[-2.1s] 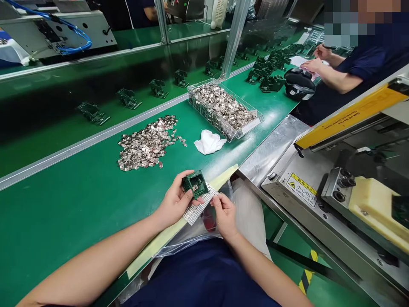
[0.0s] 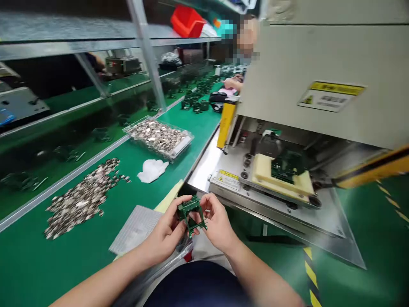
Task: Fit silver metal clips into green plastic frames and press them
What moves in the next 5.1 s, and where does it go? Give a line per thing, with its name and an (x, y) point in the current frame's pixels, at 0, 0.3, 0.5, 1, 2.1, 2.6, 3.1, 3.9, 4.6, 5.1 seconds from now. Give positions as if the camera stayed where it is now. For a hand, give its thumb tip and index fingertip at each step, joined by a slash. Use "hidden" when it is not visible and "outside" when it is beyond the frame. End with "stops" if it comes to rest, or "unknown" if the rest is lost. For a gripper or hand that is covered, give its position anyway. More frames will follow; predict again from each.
green plastic frame: (192, 213) (276, 227) (359, 210) (284, 166) stops
green plastic frame: (286, 167) (286, 167) (286, 167) (212, 183) (208, 191) outside outside stops
silver gridded sheet: (136, 232) (136, 232) (136, 232) (136, 232) (136, 232) (136, 232) (137, 230) (146, 224) (143, 222) (146, 222)
left hand: (189, 219)/(193, 199) (268, 222)/(275, 191) (300, 187)/(294, 152) (222, 188)/(219, 167) (205, 202)/(213, 181) outside (2, 204)/outside (151, 241)/(159, 218) (135, 255)/(137, 216) unknown
right hand: (192, 213)/(201, 207) (289, 244)/(297, 207) (368, 221)/(390, 205) (287, 171)/(295, 155) unknown

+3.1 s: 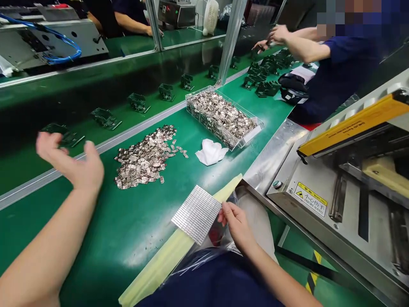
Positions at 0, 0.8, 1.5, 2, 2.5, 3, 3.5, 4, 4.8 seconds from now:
green plastic frame: hidden hidden hidden outside outside (111, 210) (191, 199) (193, 200) (198, 210)
left hand: (91, 148)/(53, 136) (210, 231)/(219, 210) (200, 242)/(202, 202) outside outside (126, 219)/(114, 200) (203, 216)/(192, 194) (202, 216)/(193, 195) (202, 220)/(196, 198)
right hand: (222, 202)/(219, 217) (233, 207)/(227, 218) (219, 220)/(211, 239) unknown

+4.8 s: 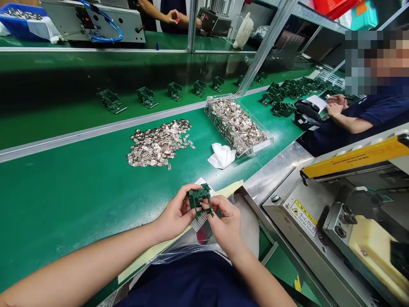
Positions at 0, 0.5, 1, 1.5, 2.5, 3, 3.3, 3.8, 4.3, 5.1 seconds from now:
green plastic frame: (201, 200) (199, 203) (201, 210) (205, 222) (232, 225) (216, 187) (213, 185) (215, 184) (215, 185) (222, 192)
left hand: (202, 210)/(201, 189) (197, 206)/(197, 192) (199, 211)/(198, 196) (205, 223)/(204, 207) (231, 228)/(228, 210) (217, 191)/(213, 177) (215, 188)/(210, 174) (215, 190)/(212, 175) (215, 189)/(214, 175) (217, 196)/(220, 184)
right hand: (209, 206)/(203, 207) (209, 204)/(206, 204) (206, 208)/(211, 209) (211, 221)/(217, 223) (237, 225)/(244, 231) (232, 216)/(225, 218) (210, 216)/(204, 224) (208, 221)/(201, 234) (221, 216)/(217, 219) (224, 193)/(224, 201)

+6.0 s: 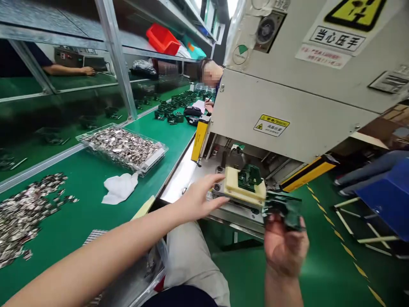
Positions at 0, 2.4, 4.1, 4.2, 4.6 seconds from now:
green plastic frame: (250, 177) outside outside stops
green plastic frame: hidden hidden outside outside (29, 289)
left hand: (225, 200)/(225, 177) outside outside outside (40, 300)/(29, 274)
right hand: (284, 228)/(283, 206) (109, 218)/(117, 210) unknown

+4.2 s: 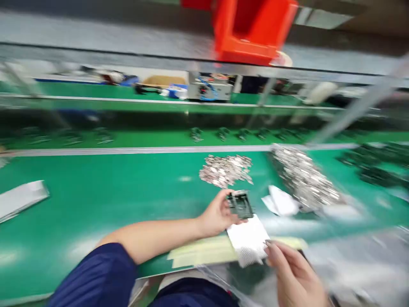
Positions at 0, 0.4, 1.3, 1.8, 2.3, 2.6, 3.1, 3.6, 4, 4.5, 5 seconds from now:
green plastic frame: (240, 205) (253, 232) (250, 237) (252, 246) (271, 231) (269, 229) (272, 231) (272, 231) (273, 231) (278, 239) (278, 244)
silver gridded sheet: (249, 240) (249, 240) (249, 240) (249, 240) (249, 240) (254, 252) (256, 254) (254, 245) stops
left hand: (246, 224)/(235, 198) (251, 243)/(251, 221) (250, 240)/(248, 227) (250, 251)/(249, 234) (278, 239)/(264, 221) (278, 237)/(263, 219) (280, 237)/(265, 221) (281, 237)/(265, 220) (279, 236)/(267, 220) (273, 242)/(276, 230) (274, 247)/(276, 234)
right hand: (275, 254)/(274, 253) (262, 243)/(259, 245) (254, 240)/(257, 244) (257, 246)/(261, 257) (283, 273)/(270, 272) (261, 260)/(251, 262) (261, 266)/(251, 272) (247, 269)/(245, 276) (281, 278)/(272, 272) (279, 243)/(273, 246) (283, 247)/(285, 256)

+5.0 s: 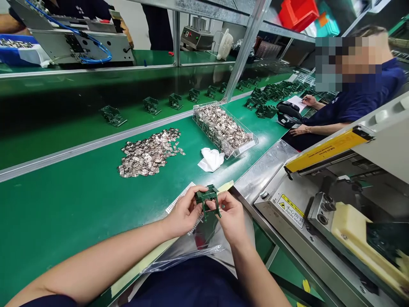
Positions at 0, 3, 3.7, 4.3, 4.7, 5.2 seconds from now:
green plastic frame: (385, 246) (75, 118) (87, 121) stops
green plastic frame: hidden outside outside (87, 207) (92, 199) (195, 193)
left hand: (206, 205)/(207, 191) (70, 124)/(40, 116) outside (96, 217)/(68, 181) (108, 205)/(91, 181) (201, 206)/(192, 183)

